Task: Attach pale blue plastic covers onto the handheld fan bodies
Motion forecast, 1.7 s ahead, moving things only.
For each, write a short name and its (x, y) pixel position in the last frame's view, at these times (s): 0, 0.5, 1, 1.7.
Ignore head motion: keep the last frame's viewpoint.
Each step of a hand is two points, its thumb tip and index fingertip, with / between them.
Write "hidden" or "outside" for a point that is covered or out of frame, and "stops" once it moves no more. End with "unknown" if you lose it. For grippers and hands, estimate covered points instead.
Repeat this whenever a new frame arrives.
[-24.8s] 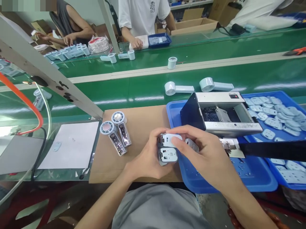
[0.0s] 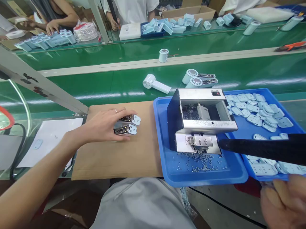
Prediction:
pair of pale blue fan bodies: (124, 125) (150, 149) (151, 153) (149, 154)
pale blue plastic cover: hidden (167, 140) (153, 141) (152, 146)
pale blue plastic cover: hidden (187, 144) (172, 150) (149, 159)
left hand: (130, 137)/(134, 116) (161, 164)/(155, 133) (163, 163)/(148, 139) (165, 192)/(148, 148)

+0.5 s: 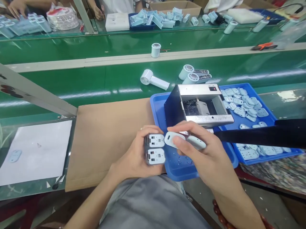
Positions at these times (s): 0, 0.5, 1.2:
pale blue plastic cover: (175, 139) (157, 141) (157, 146)
pale blue plastic cover: (196, 142) (182, 150) (160, 162)
left hand: (165, 163)/(160, 133) (167, 161)/(155, 140) (175, 192)/(153, 149)

